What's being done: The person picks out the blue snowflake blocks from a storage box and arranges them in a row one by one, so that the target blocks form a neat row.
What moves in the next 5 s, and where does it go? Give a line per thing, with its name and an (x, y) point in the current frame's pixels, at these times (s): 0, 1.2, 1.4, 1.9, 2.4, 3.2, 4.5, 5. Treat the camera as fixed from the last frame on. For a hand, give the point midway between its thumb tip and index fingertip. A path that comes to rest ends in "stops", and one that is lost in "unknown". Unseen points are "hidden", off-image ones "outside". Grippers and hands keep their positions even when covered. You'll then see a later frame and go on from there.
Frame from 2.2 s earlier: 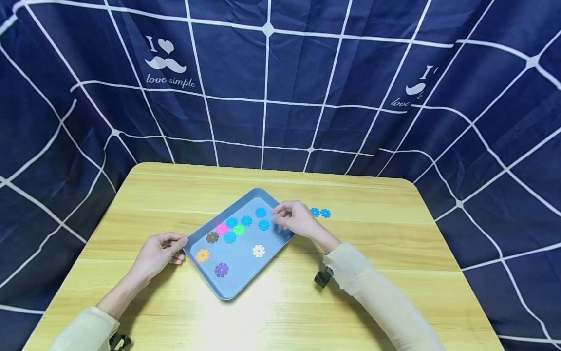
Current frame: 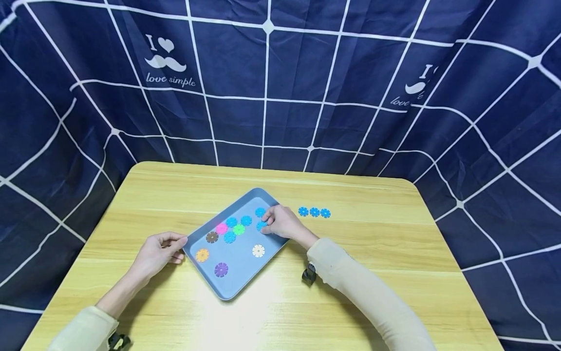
blue snowflake block: (261, 226) (262, 227) (264, 226) (271, 223) (287, 221) (312, 214) (336, 210) (338, 214)
right hand: (269, 228) (273, 226) (275, 225) (282, 223) (299, 220) (326, 215) (349, 211) (351, 213)

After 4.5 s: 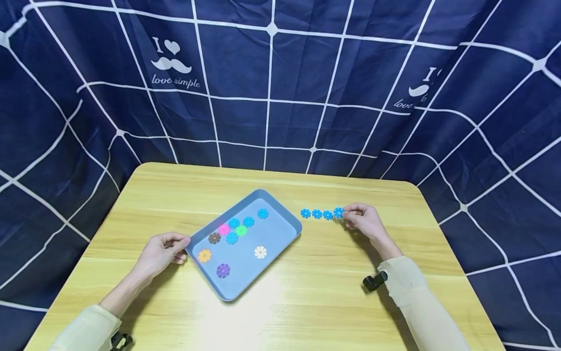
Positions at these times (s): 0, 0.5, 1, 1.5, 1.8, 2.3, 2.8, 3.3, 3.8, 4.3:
right hand: (352, 213) (353, 215) (352, 215) (352, 215) (353, 215) (350, 214) (338, 211) (322, 207) (305, 206) (292, 209)

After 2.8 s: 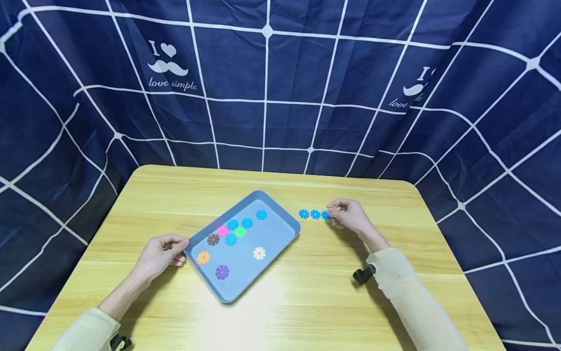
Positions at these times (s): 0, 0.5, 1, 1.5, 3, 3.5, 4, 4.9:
right hand: (336, 211) (321, 208) (304, 206) (290, 210) (268, 216) (265, 220) (264, 222) (265, 226)

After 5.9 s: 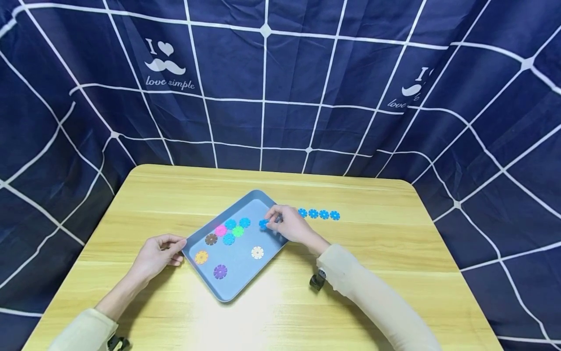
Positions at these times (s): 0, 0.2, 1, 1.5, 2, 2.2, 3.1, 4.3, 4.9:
blue snowflake block: (264, 224) (268, 222) (292, 217) (309, 214) (327, 212) (333, 211) (346, 210) stops
right hand: (274, 224) (278, 223) (303, 218) (321, 217) (340, 213) (345, 213) (359, 211) (359, 214) (360, 215)

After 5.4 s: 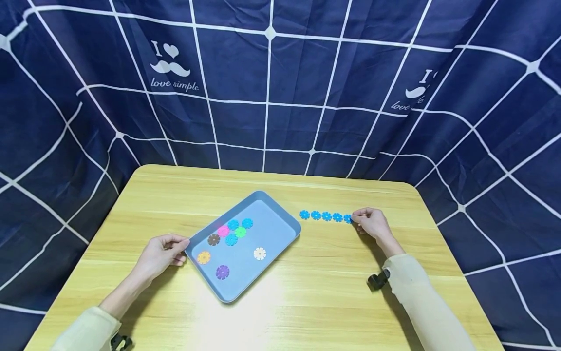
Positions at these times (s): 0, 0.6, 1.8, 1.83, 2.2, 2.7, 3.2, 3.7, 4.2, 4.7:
right hand: (361, 216) (352, 213) (298, 210) (296, 210) (277, 215) (260, 223) (256, 223) (253, 223) (255, 226) (257, 225)

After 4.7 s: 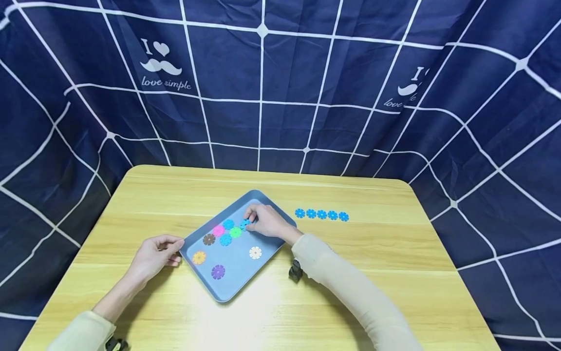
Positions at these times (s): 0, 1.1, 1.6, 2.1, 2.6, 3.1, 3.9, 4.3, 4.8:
blue snowflake block: (245, 224) (256, 228) (266, 229) (278, 228) (298, 224) (319, 221) (347, 218) (354, 218) (355, 219)
right hand: (252, 225) (265, 226) (275, 227) (288, 227) (308, 224) (331, 220) (359, 219) (366, 217) (367, 217)

